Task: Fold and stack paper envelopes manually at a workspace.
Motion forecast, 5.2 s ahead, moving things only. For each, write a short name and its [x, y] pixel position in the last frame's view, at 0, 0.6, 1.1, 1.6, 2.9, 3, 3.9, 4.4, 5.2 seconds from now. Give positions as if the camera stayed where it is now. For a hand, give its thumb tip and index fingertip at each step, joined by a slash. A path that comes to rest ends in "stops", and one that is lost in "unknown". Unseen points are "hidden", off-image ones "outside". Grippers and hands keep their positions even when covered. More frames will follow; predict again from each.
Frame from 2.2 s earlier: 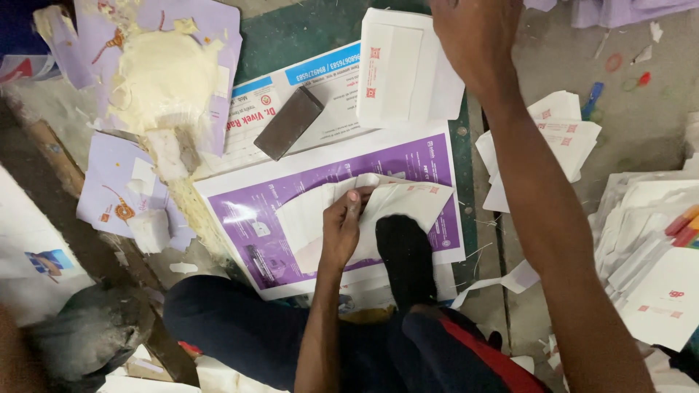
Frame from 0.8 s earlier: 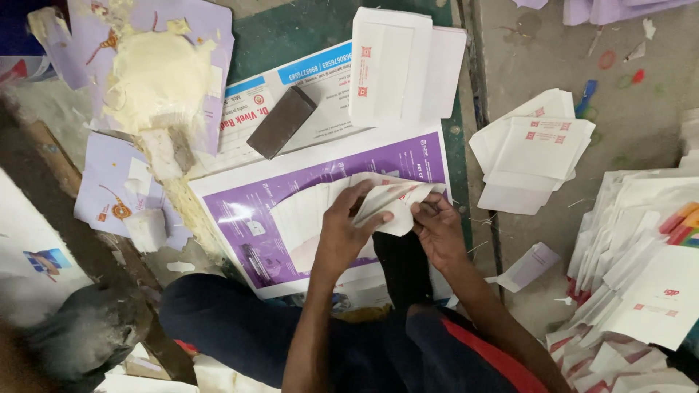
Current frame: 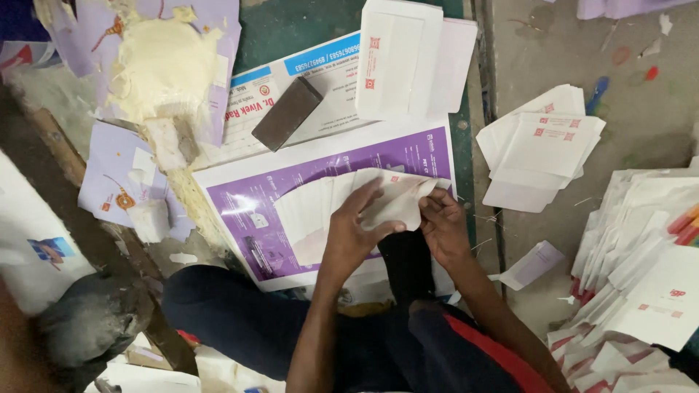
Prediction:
bundle of white printed envelopes: [352, 210] [356, 205] [355, 205] [352, 206] [355, 206] [353, 205] [363, 230] [346, 222] [350, 229]
left hand: [383, 211]/[377, 192] [380, 210]/[372, 182] [389, 211]/[379, 186] [401, 211]/[386, 186] [396, 210]/[386, 186] [386, 201]/[386, 182] [370, 229]/[353, 193] [299, 252]/[278, 232] [327, 245]/[323, 248]

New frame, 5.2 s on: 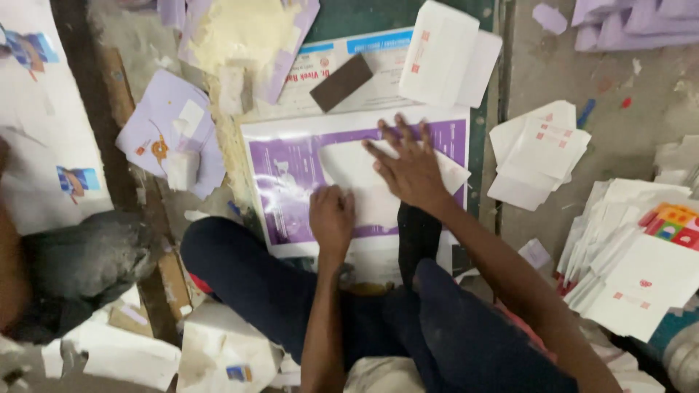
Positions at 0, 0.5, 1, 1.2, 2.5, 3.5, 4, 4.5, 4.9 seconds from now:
bundle of white printed envelopes: [377, 183] [379, 178] [405, 201] [382, 210] [427, 210] [429, 181] [416, 209] [418, 212] [407, 212]
left hand: [353, 194]/[349, 198] [323, 185]/[318, 193] [383, 210]/[384, 199] [351, 209]/[361, 191] [372, 189]/[407, 167] [365, 185]/[400, 177] [364, 186]/[394, 183] [364, 176]/[391, 191] [370, 183]/[396, 196]
right hand: [373, 163]/[366, 141] [392, 141]/[380, 114] [428, 201]/[416, 178] [427, 223]/[409, 202] [495, 164]/[441, 184] [504, 139]/[447, 153] [478, 158]/[433, 188] [478, 172]/[431, 194] [422, 230]/[419, 198]

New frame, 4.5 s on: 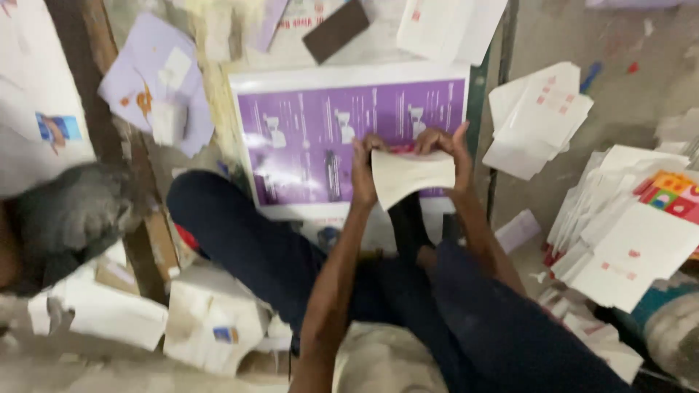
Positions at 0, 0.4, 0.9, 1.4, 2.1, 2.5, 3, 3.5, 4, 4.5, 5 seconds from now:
bundle of white printed envelopes: [411, 175] [402, 172] [393, 148] [377, 166] [338, 145] [338, 153] [341, 156] [336, 135] [378, 149] [383, 153] [389, 181]
left hand: [356, 136]/[383, 154] [361, 144]/[388, 160] [327, 118]/[362, 141] [308, 136]/[325, 171] [314, 129]/[332, 133] [330, 138]/[332, 146] [341, 145]/[342, 144] [319, 136]/[332, 135] [364, 169]/[373, 144] [367, 174]/[358, 144] [365, 177]/[365, 159]
right hand: [473, 130]/[424, 156] [413, 187]/[410, 152] [395, 168]/[389, 151] [361, 152]/[365, 141] [373, 142]/[371, 135] [377, 145]/[372, 132] [379, 154]/[378, 146] [346, 199]/[344, 178] [398, 159]/[395, 135] [402, 165]/[407, 119] [405, 166]/[412, 155]

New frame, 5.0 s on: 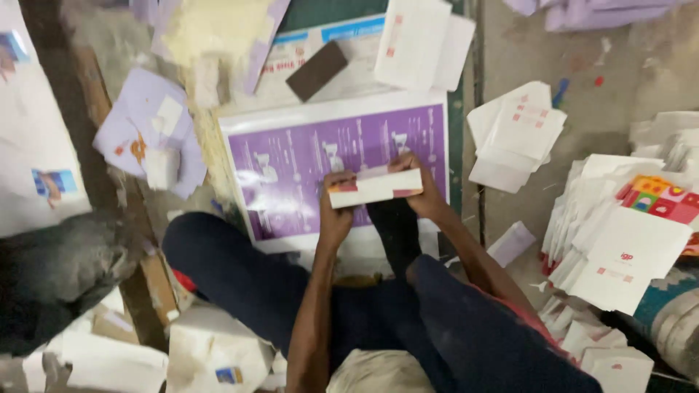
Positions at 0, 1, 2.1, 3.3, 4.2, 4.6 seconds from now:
bundle of white printed envelopes: [375, 188] [637, 350] [648, 381] hidden hidden hidden
stack of white printed envelopes: [423, 46] [423, 46] [423, 46] [423, 46] [431, 13] [433, 2]
left hand: [354, 185]/[352, 168] [435, 184]/[439, 174] [371, 142]/[363, 144] [368, 116]/[362, 134] [434, 36]/[388, 6] [427, 4]/[414, 1]
right hand: [391, 172]/[397, 161] [605, 357]/[605, 350] [479, 143]/[512, 126] outside outside outside

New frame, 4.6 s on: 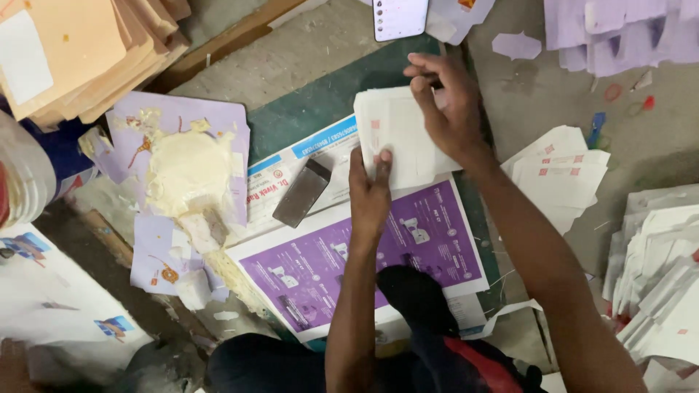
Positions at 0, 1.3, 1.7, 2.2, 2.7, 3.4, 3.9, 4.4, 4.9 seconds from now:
stack of white printed envelopes: [400, 136] [373, 266] [396, 301] [410, 307] [401, 311] [393, 308] [396, 297] [401, 286] [377, 262]
left hand: [390, 155]/[378, 141] [368, 277]/[360, 259] [378, 302]/[366, 285] [393, 330]/[384, 311] [419, 344]/[420, 333] [379, 313]/[374, 305] [372, 298]/[367, 290] [374, 286]/[366, 282] [355, 285]/[352, 283]
right hand: [420, 80]/[419, 59] [383, 274]/[379, 244] [407, 311]/[404, 280] [415, 291]/[420, 275] [418, 293]/[418, 277] [412, 302]/[410, 296] [408, 299]/[409, 290] [403, 289]/[403, 279] [396, 275]/[399, 248]

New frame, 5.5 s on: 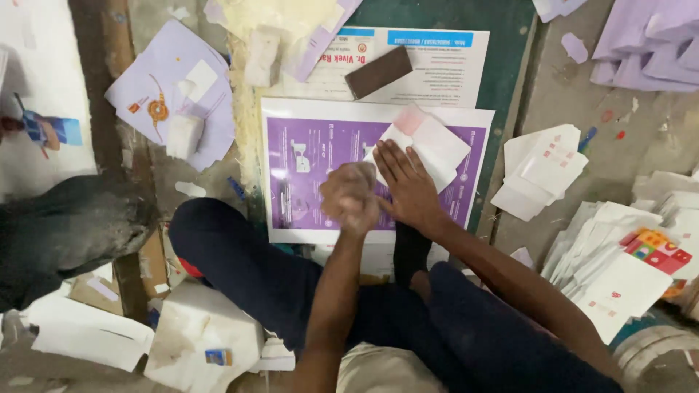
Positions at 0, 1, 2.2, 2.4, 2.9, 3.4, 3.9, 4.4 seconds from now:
stack of white printed envelopes: [423, 151] [437, 155] [447, 152] [438, 162] [433, 152] [428, 162] [416, 190] [447, 166]
dark rectangular block: [378, 72] [424, 147] [421, 147] [435, 124] [406, 70] stops
left hand: [348, 205]/[370, 193] [444, 152]/[429, 118] [441, 160]/[423, 128] [446, 138]/[438, 106] [366, 153]/[364, 134] [410, 182]/[395, 174] [391, 199]/[377, 178] [418, 170]/[418, 164]
right hand: [370, 200]/[378, 152] [386, 197]/[379, 185] [405, 197]/[403, 182] [397, 196]/[393, 182] [371, 182]/[366, 144] [438, 169]/[429, 123] [436, 202]/[435, 181] [444, 164]/[453, 159]

